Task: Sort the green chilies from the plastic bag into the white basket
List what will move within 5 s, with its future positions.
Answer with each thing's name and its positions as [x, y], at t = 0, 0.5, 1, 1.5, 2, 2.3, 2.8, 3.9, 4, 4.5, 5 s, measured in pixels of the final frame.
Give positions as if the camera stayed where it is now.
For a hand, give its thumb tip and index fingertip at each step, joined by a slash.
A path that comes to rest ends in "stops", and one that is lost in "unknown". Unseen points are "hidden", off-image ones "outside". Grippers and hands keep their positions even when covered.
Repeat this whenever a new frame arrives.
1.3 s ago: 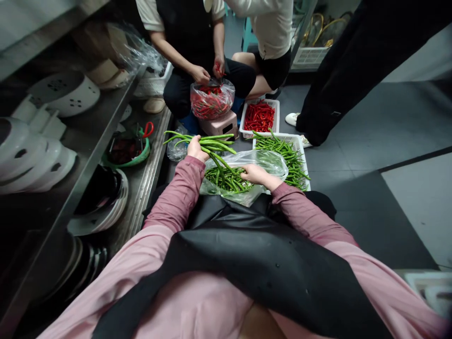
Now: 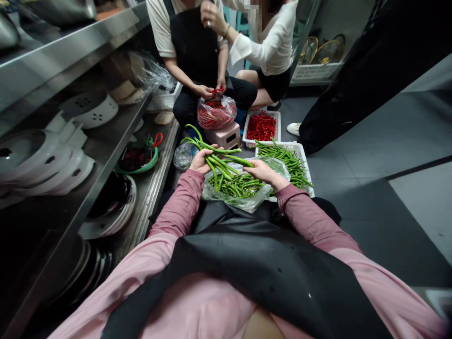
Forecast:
bunch of long green chilies: [214, 160] [221, 170] [223, 176] [227, 179] [224, 177] [227, 176] [224, 172] [218, 166] [216, 165] [232, 163] [293, 139]
pair of green chilies: [234, 159] [246, 166] [264, 152] [236, 156] [244, 158] [245, 162] hidden hidden hidden hidden hidden
left hand: [211, 152]/[214, 146] [224, 157]/[224, 158] [225, 170]/[234, 163] [233, 176]/[241, 162] [231, 174]/[237, 167] [238, 166]/[234, 168] unknown
right hand: [243, 169]/[244, 171] [256, 172]/[256, 174] [265, 165]/[264, 168] [234, 173]/[234, 171] [245, 173]/[247, 175] [245, 176]/[244, 171] [243, 175]/[243, 177] [246, 184]/[247, 188] [244, 183]/[247, 188] [239, 173]/[235, 165] [291, 156]/[291, 149]

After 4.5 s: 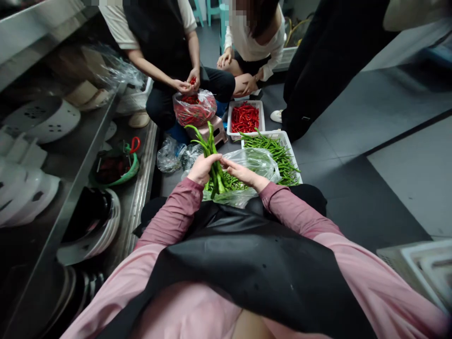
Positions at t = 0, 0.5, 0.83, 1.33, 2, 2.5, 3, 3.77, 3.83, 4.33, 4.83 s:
bunch of long green chilies: [213, 162] [274, 128] [276, 135] [262, 142] hidden hidden hidden hidden hidden hidden hidden
bunch of long green chilies: hidden hidden hidden hidden hidden hidden [244, 180] [220, 162] [220, 163] [222, 169] [223, 168]
clear plastic bag of green chilies: [237, 181] [237, 181] [237, 181] [237, 181] [235, 169] [234, 175] [232, 179] stops
left hand: [221, 155]/[218, 158] [237, 170]/[236, 167] [223, 184]/[221, 182] [216, 184]/[216, 186] [243, 180]/[243, 171] unknown
right hand: [222, 170]/[218, 162] [273, 146]/[274, 138] [280, 139]/[280, 135] [267, 149]/[267, 140] [266, 138]/[265, 141] [265, 155]/[267, 141] [264, 167]/[265, 164] [242, 166]/[242, 159] [235, 166]/[235, 161] [227, 166]/[232, 169] [231, 170]/[234, 158]

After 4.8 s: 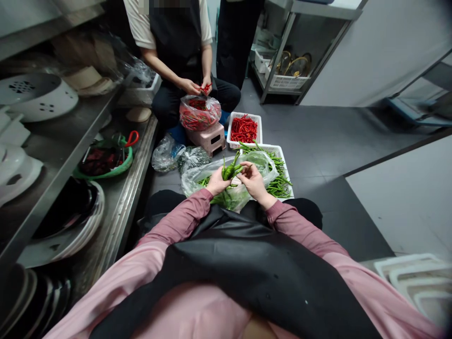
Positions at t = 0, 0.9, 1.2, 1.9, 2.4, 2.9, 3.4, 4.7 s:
bunch of long green chilies: [230, 172] [225, 170] [226, 174] [235, 178] [236, 181] [235, 178] [223, 171] [227, 175]
right hand: [238, 174]/[241, 164] [238, 164]/[232, 159] [232, 166]/[233, 169] [237, 173]/[239, 174] [235, 175]/[239, 178] [241, 165]/[242, 167] [223, 176]/[223, 173] [231, 171]/[232, 173]

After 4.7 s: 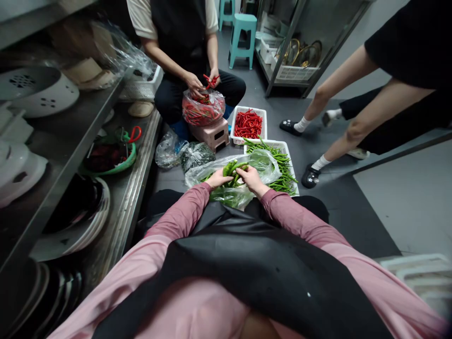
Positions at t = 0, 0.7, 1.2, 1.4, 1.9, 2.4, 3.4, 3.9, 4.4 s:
bunch of long green chilies: [232, 172] [218, 170] [228, 168] [224, 161] [198, 154] [209, 164] [231, 176] [273, 149] [274, 152]
left hand: [234, 178]/[233, 170] [225, 167]/[222, 166] [234, 170]/[233, 163] [234, 166]/[232, 159] [193, 145]/[193, 147] [203, 151]/[204, 153] [231, 162]/[230, 165] [259, 167]/[256, 158] [237, 192]/[240, 192]
right hand: [236, 169]/[237, 171] [231, 180]/[230, 175] [232, 158]/[231, 157] [225, 153]/[227, 152] [244, 203]/[242, 202] [225, 176]/[227, 182] [240, 166]/[232, 176] [270, 163]/[269, 161] [274, 162]/[282, 157]

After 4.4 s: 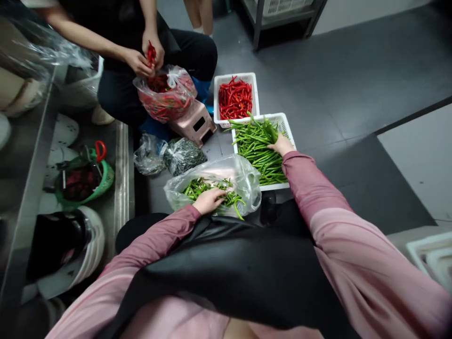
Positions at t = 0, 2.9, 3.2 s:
stack of white baskets: [432, 259] hidden [336, 309]

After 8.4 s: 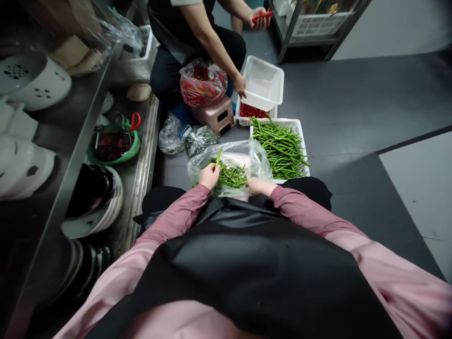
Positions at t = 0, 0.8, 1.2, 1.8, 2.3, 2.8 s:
small handful of green chilies: hidden hidden hidden [213, 172] [217, 171] [235, 172]
left hand: [220, 167]/[219, 170] [225, 179]/[229, 176] [225, 174]/[228, 172] [218, 179]/[214, 182] [222, 176]/[222, 178] [234, 182]/[236, 179]
right hand: [241, 185]/[239, 181] [292, 162]/[290, 163] [287, 159]/[286, 154] [240, 181]/[238, 183] [253, 166]/[251, 167] [241, 169]/[240, 173]

